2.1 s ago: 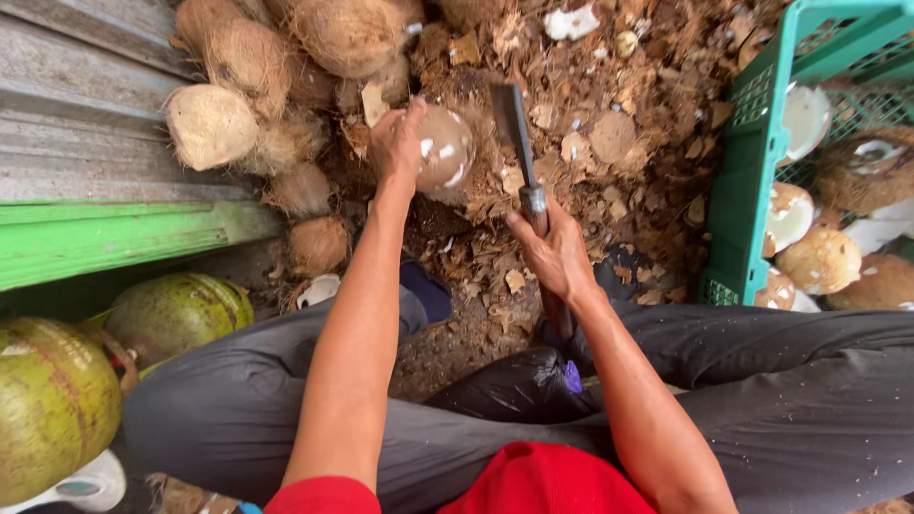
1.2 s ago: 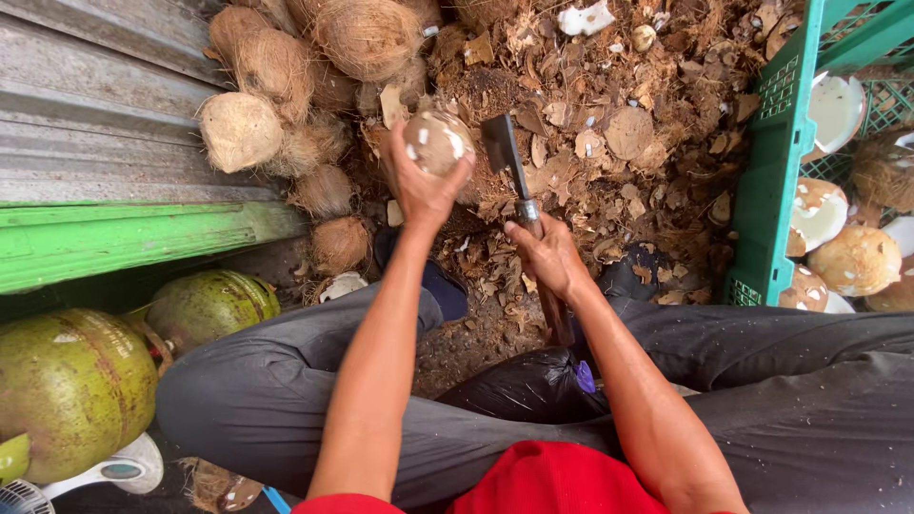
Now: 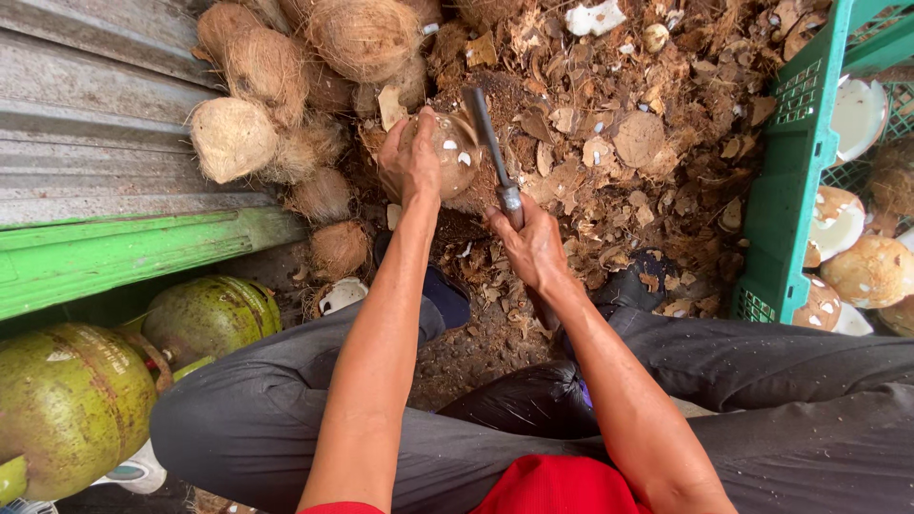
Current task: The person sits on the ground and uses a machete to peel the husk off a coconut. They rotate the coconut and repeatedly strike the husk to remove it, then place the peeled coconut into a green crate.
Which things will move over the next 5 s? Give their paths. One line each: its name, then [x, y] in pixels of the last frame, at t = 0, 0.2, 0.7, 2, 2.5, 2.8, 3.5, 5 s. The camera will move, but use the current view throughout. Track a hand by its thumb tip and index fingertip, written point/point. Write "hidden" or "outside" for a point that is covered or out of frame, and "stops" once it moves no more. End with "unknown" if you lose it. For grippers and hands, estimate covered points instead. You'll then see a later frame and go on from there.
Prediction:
machete with wooden handle: [510, 197] [521, 190] [532, 192] [526, 215] [522, 207] [558, 194] [566, 225] [549, 242]
round shelled coconut with white spots: [437, 154] [446, 157] [441, 160] [447, 170] [449, 175] [452, 174] [463, 188] [467, 181]
left hand: [427, 107]/[405, 119] [439, 112]/[408, 122] [427, 116]/[407, 125] [435, 126]/[438, 147] [445, 129]/[418, 144] [443, 128]/[435, 161] [471, 148]/[456, 141] [471, 139]/[455, 140]
right hand: [493, 210]/[501, 221] [502, 202]/[505, 211] [511, 208]/[523, 226] [508, 227]/[517, 245] [503, 229]/[515, 249] [526, 211]/[537, 237] [545, 239]/[550, 251] [529, 255]/[540, 267]

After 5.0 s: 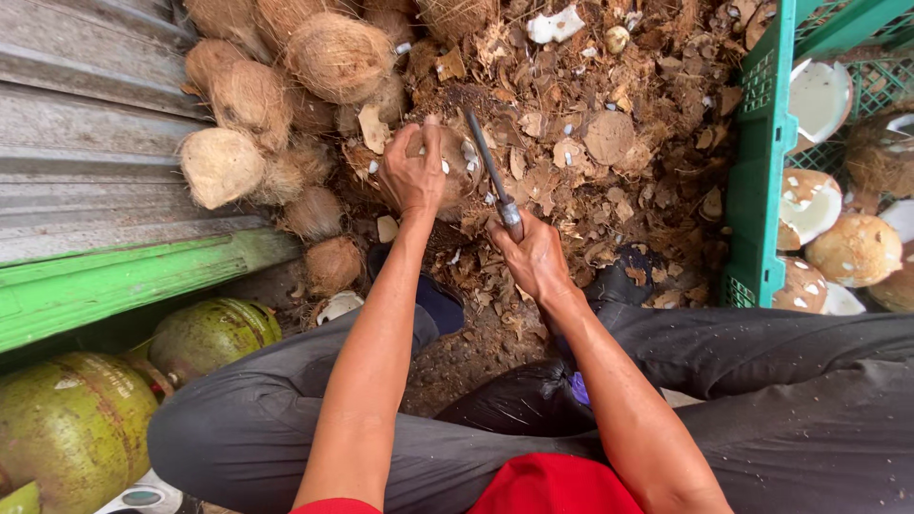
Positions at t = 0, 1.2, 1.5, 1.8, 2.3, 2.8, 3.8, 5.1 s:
machete with wooden handle: [510, 214] [502, 207] [521, 201] [504, 214] [505, 206] [509, 206] [520, 198] [516, 202]
left hand: [433, 126]/[421, 130] [435, 133]/[419, 127] [432, 130]/[421, 127] [432, 122]/[423, 121] [430, 116]/[428, 131] [424, 119]/[427, 134] [401, 118]/[417, 152] [404, 110]/[418, 133]
right hand: [492, 227]/[504, 239] [491, 216]/[501, 238] [500, 218]/[514, 240] [481, 225]/[494, 247] [484, 217]/[503, 242] [492, 219]/[510, 238] [501, 207]/[516, 230] [494, 210]/[501, 213]

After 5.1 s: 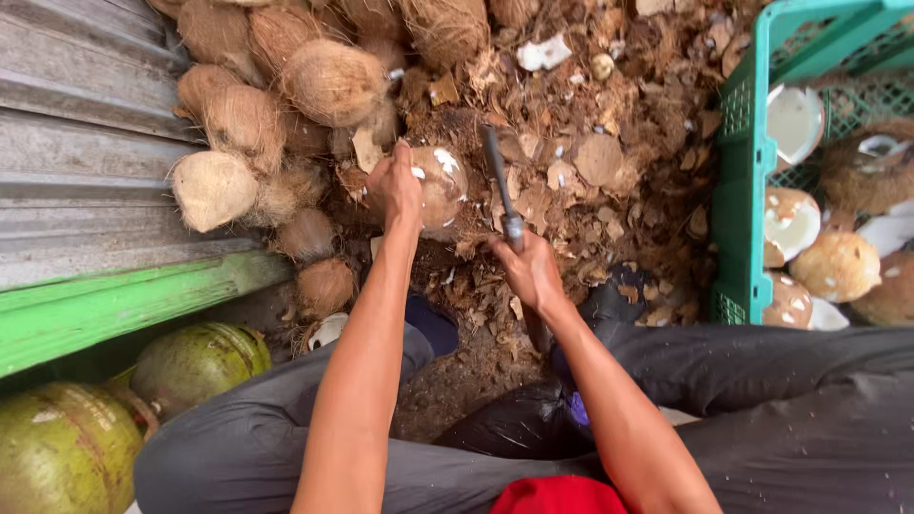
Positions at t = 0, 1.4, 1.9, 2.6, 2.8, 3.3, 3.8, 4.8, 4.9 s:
machete with wooden handle: [511, 224] [505, 223] [524, 231] [490, 270] [498, 254] [504, 237] [507, 235] [496, 250] [500, 239]
round shelled coconut with white spots: [426, 187] [426, 184] [420, 212] [428, 193] [428, 196] [431, 196] [433, 198] [426, 204] [426, 206]
left hand: [401, 136]/[414, 157] [405, 138]/[411, 161] [409, 214]/[409, 176] [411, 152]/[408, 179] [410, 154]/[408, 181] [414, 159]/[415, 182] [419, 157]/[427, 178] [416, 169]/[418, 182] [414, 172]/[416, 181]
right hand: [490, 232]/[497, 235] [484, 241]/[496, 257] [503, 246]/[524, 267] [486, 275]/[489, 279] [495, 269]/[494, 279] [499, 245]/[496, 255] [505, 255]/[502, 266] [490, 252]/[497, 261] [492, 258]/[501, 266]

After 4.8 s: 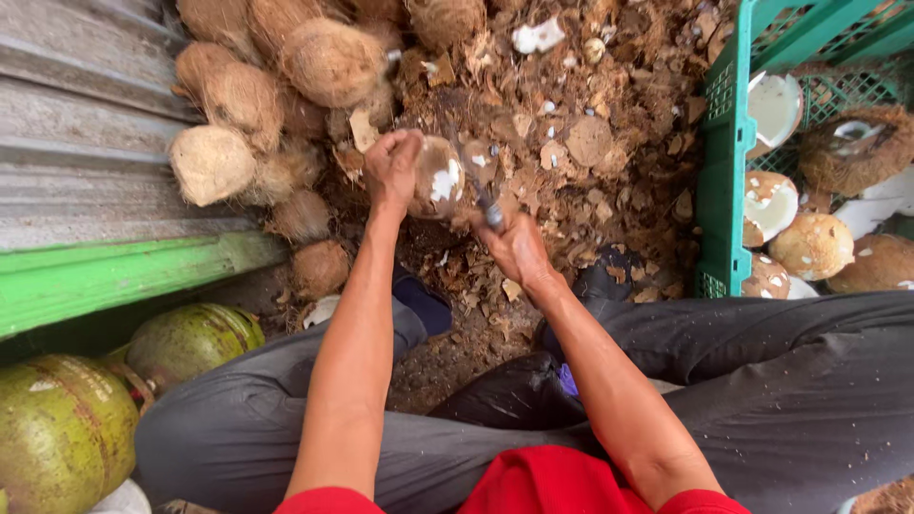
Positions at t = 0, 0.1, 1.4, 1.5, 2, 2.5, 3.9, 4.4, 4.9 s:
machete with wooden handle: [493, 214] [496, 204] [502, 237] [506, 236] [505, 216] [501, 204] [509, 192] stops
round shelled coconut with white spots: [424, 176] [424, 177] [753, 168] [837, 194] [778, 241] [778, 241] [807, 221] [868, 143] [868, 143]
hairy brown coconut with a cracked opening: [854, 151] [854, 151] [854, 151] [854, 151] [832, 159] [847, 165] [421, 136] [410, 138] [408, 140]
oval brown shelled coconut with white patches: [874, 266] [874, 266] [874, 266] [874, 266] [874, 266] [874, 266] [874, 266] [874, 266] [903, 255]
left hand: [415, 137]/[417, 151] [414, 139]/[415, 150] [783, 215]/[774, 125] [852, 238]/[873, 145] [869, 206]/[863, 143] [902, 180]/outside [453, 156]/[388, 96] [449, 149]/[383, 92] [453, 149]/[391, 89]
right hand: [486, 216]/[493, 227] [488, 223]/[497, 232] [488, 247]/[501, 261] [492, 245]/[506, 259] [493, 219]/[508, 234] [499, 212]/[508, 229] [856, 276]/[850, 285] outside [902, 292]/outside

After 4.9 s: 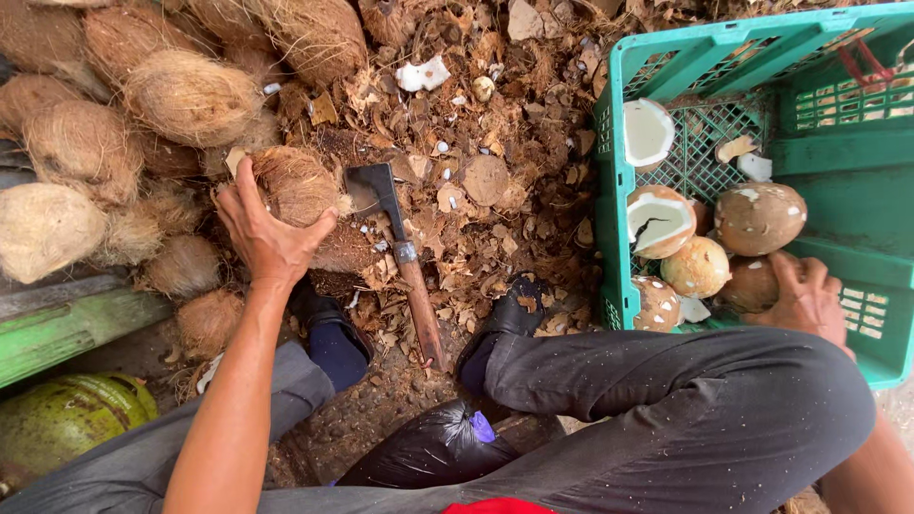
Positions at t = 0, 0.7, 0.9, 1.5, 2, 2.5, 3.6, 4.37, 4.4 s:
machete with wooden handle: [406, 253] [406, 253] [406, 253] [394, 223] [411, 256] [391, 316] [471, 207] [407, 264] [400, 270]
hairy brown coconut with a cracked opening: [290, 190] [266, 214] [251, 221] [275, 224] [294, 241] [206, 237] [286, 256] [303, 232] [302, 233]
oval brown shelled coconut with white patches: [753, 283] [676, 142] stops
left hand: [330, 213]/[247, 156] [312, 227]/[211, 175] [305, 226]/[216, 182] [325, 224]/[268, 182] [290, 207]/[274, 187] [180, 211]/[182, 206] [305, 229]/[276, 198] [275, 195]/[300, 203] [277, 195]/[302, 203]
right hand: [751, 323]/[774, 254] [541, 189]/[548, 164] [403, 279]/[428, 257] [359, 272]/[379, 265] [373, 294]/[387, 296] [384, 354]/[408, 352] [444, 239]/[459, 248] [355, 300]/[372, 312] [352, 299]/[368, 310]

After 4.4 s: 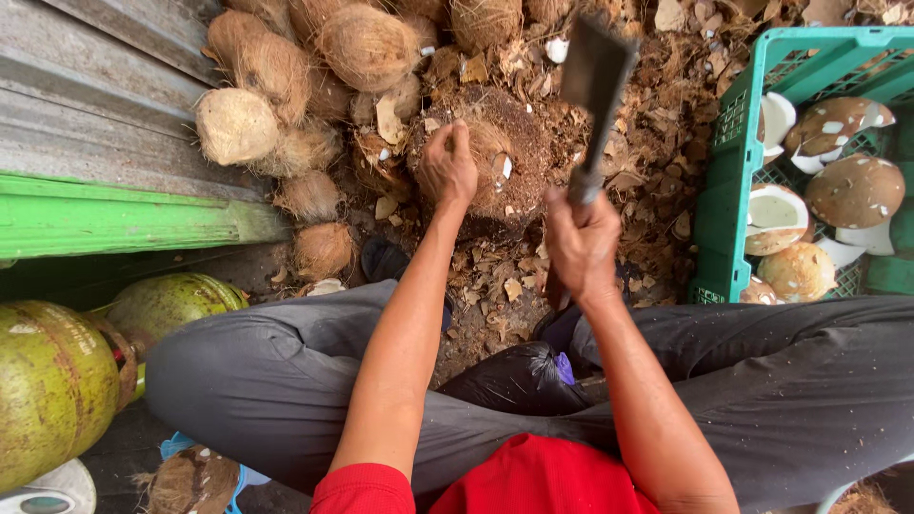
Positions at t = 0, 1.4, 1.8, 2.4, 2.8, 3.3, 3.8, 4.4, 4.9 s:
machete with wooden handle: [584, 186] [551, 203] [585, 194] [554, 211] [552, 205] [557, 196] [586, 193] [544, 207] [557, 210]
hairy brown coconut with a cracked opening: [473, 160] [479, 167] [493, 166] [488, 165] [488, 164] [485, 163] [486, 165] [486, 167] [492, 172]
left hand: [458, 123]/[466, 141] [497, 136]/[475, 131] [499, 134]/[486, 131] [491, 129]/[486, 130] [485, 133]/[481, 137] [492, 136]/[474, 136] [483, 134]/[478, 135] [488, 133]/[478, 132] [508, 156]/[484, 129]
right hand: [547, 198]/[554, 213] [533, 215]/[544, 234] [556, 209]/[565, 233] [535, 217]/[548, 241] [529, 216]/[544, 239] [538, 213]/[547, 231] [558, 205]/[559, 223] [533, 215]/[545, 236] [535, 232]/[550, 249]

